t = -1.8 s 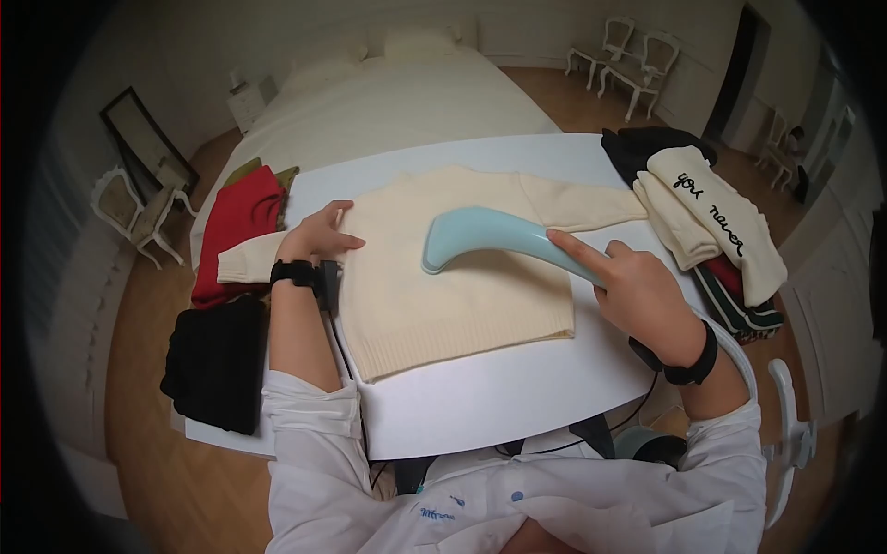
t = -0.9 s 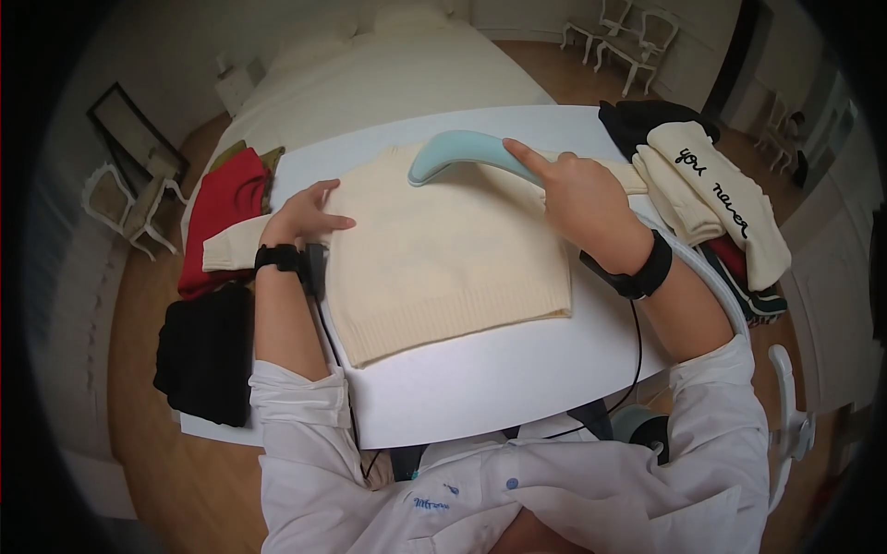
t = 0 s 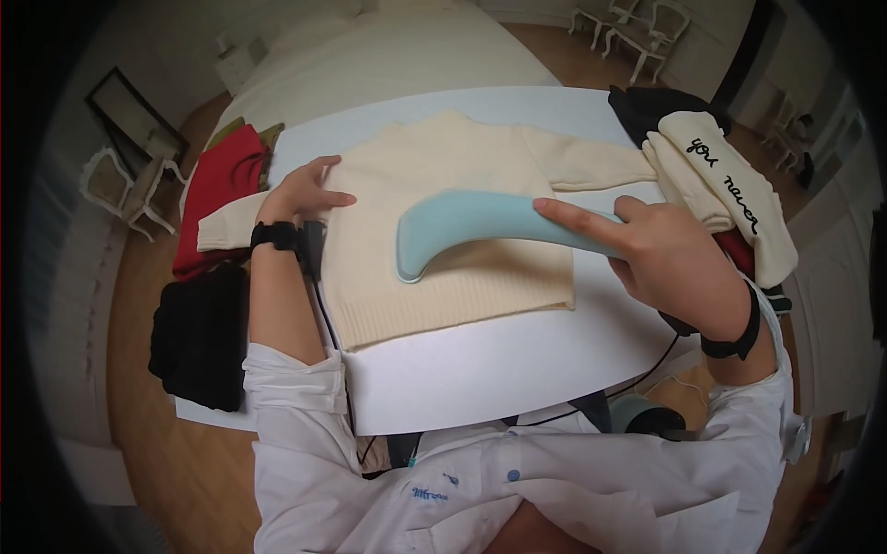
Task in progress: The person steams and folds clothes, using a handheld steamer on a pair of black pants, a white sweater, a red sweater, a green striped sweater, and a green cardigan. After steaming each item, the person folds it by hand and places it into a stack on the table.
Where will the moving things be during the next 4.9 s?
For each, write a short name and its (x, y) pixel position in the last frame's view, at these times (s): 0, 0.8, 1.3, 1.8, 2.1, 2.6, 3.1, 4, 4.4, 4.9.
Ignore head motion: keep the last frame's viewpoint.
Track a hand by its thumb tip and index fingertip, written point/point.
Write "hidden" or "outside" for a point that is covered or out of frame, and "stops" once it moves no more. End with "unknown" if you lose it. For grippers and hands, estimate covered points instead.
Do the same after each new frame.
light blue handheld steamer: (499, 216) (607, 212) (557, 149) (634, 218) (643, 254) (639, 211) (544, 116) (567, 106) (577, 110) (593, 123)
cream sweater with black lettering: (446, 227) (446, 227) (448, 201) (450, 203) (469, 207) (470, 246) (469, 244) (467, 251) stops
right hand: (624, 241)/(549, 203) (714, 248)/(661, 202) (661, 200)/(607, 152) (731, 286)/(691, 225) (739, 326)/(704, 264) (715, 273)/(698, 208) (602, 169)/(581, 127) (609, 157)/(594, 118) (628, 161)/(616, 122) (641, 173)/(627, 130)

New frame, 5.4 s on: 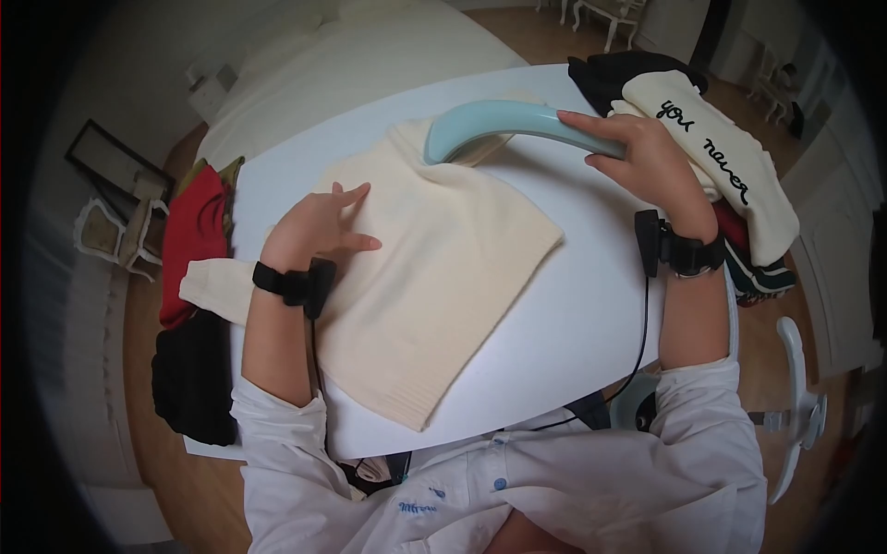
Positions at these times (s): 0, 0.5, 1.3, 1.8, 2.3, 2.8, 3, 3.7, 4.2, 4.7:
light blue handheld steamer: (516, 118) (557, 95) (541, 122) (592, 95) (556, 109) (542, 112) (534, 116) (472, 134) (511, 122) (539, 84)
cream sweater with black lettering: (420, 267) (420, 267) (420, 267) (420, 267) (420, 267) (420, 267) (420, 267) (420, 267) (416, 266) (395, 208)
left hand: (373, 251)/(362, 185) (373, 252)/(361, 185) (374, 252)/(362, 187) (372, 250)/(362, 185) (373, 251)/(361, 186) (372, 252)/(361, 186) (372, 252)/(362, 186) (370, 252)/(357, 187) (288, 238)/(258, 239) (363, 179)/(353, 134)
right hand: (597, 159)/(567, 112) (633, 146)/(605, 99) (621, 159)/(592, 111) (657, 148)/(632, 100) (626, 155)/(604, 108) (614, 152)/(589, 107) (605, 160)/(580, 114) (564, 177)/(530, 130) (590, 172)/(561, 124) (611, 139)/(599, 84)

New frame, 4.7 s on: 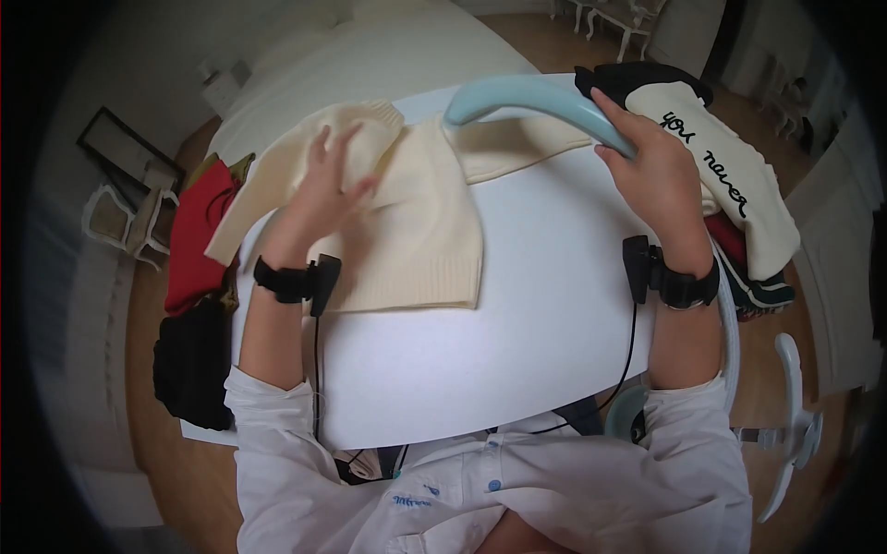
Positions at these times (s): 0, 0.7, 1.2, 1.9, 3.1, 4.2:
light blue handheld steamer: (538, 94) (481, 149) (484, 165) (480, 168) (481, 128) (293, 168)
cream sweater with black lettering: (395, 211) (460, 281) (449, 282) (423, 284) (434, 285) (382, 300)
left hand: (367, 181)/(359, 137) (377, 246)/(374, 216) (301, 201)/(292, 186) (274, 160)/(276, 149) (425, 289)/(428, 254) (451, 324)/(470, 242)
right hand: (607, 149)/(596, 95) (571, 184)/(541, 133) (588, 195)/(551, 147) (584, 201)/(550, 153) (583, 184)/(552, 124) (354, 156)/(321, 145)

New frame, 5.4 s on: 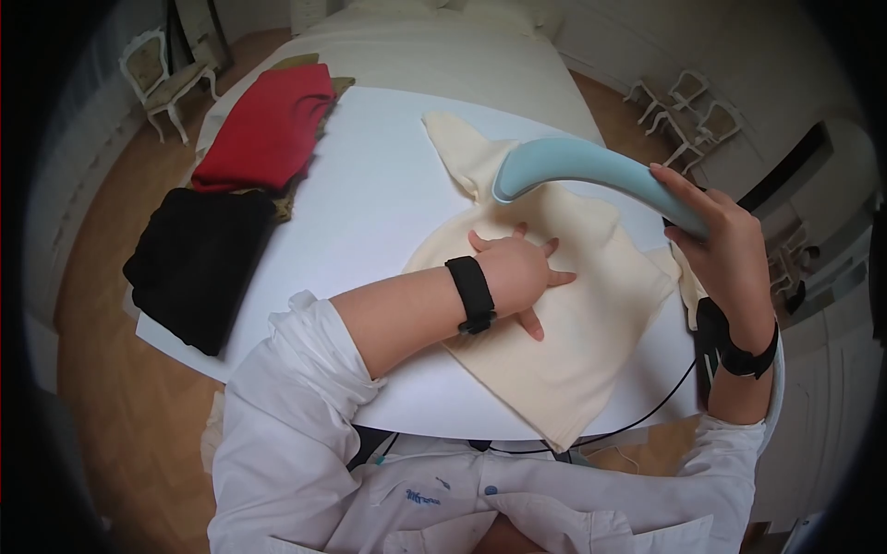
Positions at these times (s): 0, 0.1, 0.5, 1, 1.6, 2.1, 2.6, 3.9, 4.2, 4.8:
light blue handheld steamer: (596, 163) (578, 170) (502, 132) (475, 116) (565, 170) (492, 123) (451, 100) (552, 90) (626, 131) (632, 152)
right hand: (675, 234)/(657, 170) (658, 233)/(637, 171) (584, 176)/(548, 133) (555, 151)/(523, 113) (653, 228)/(625, 165) (570, 150)/(534, 114) (519, 135)/(494, 96) (588, 135)/(589, 101) (645, 169)/(653, 143) (652, 192)/(654, 169)

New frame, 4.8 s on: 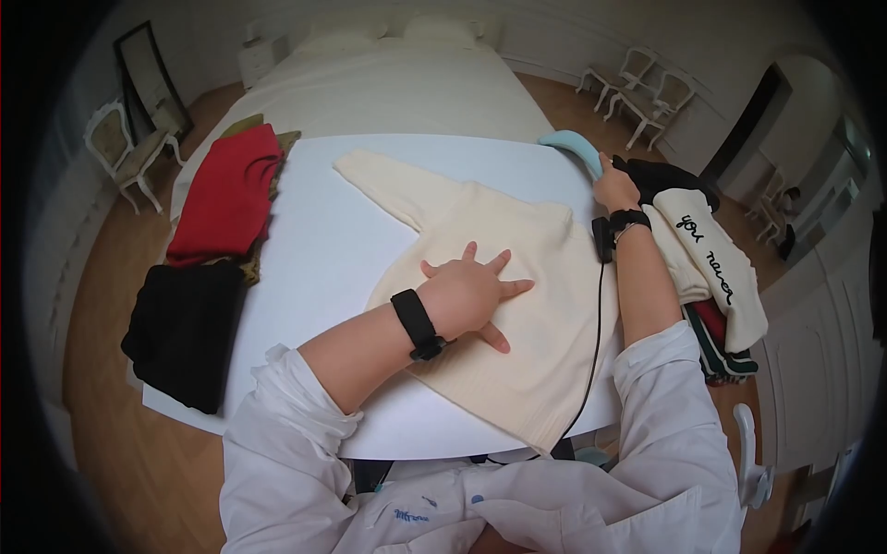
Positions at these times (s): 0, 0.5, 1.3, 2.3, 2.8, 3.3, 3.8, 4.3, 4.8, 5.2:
light blue handheld steamer: (575, 145) (601, 162) stops
cream sweater with black lettering: (496, 298) (473, 276) (461, 296) (552, 151) (547, 248) (526, 103) (477, 221) (473, 245) stops
left hand: (496, 359)/(527, 284) (455, 300)/(453, 221) (391, 198)/(380, 180) (389, 117)/(355, 127) (357, 96)/(318, 93) (372, 72)/(341, 69) (386, 259)/(393, 223) (398, 211)/(396, 204) (413, 220)/(410, 210) (453, 255)/(483, 206)
right hand: (604, 180)/(602, 156) (529, 217)/(534, 189) (543, 222)/(555, 209) (636, 157)/(660, 157) (694, 167)/(691, 120) (628, 127)/(635, 104) (534, 252)/(533, 240) (570, 205)/(584, 219) (486, 220)/(476, 185) (497, 218)/(495, 186)

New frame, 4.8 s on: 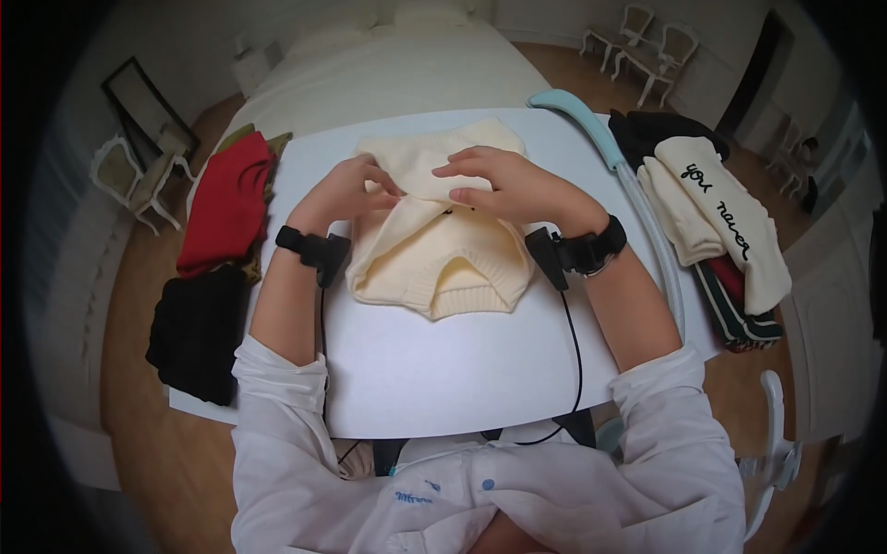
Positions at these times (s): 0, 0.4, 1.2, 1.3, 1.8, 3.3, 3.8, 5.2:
cream sweater with black lettering: (441, 224) (445, 223) (450, 220) (448, 216) (444, 217) (447, 234) (445, 301) (453, 338)
left hand: (395, 201)/(392, 191) (433, 230)/(460, 176) (438, 235)/(458, 176) (409, 225)/(418, 189) (378, 215)/(369, 202) (352, 311)/(370, 292) (317, 278)/(307, 287) (330, 358)/(349, 335)
right hand: (458, 190)/(446, 156) (474, 187)/(471, 155) (607, 123)/(601, 126) (608, 121)/(603, 124) (488, 158)/(485, 148) (563, 267)/(563, 259) (571, 237)/(552, 226) (564, 220)/(541, 161)

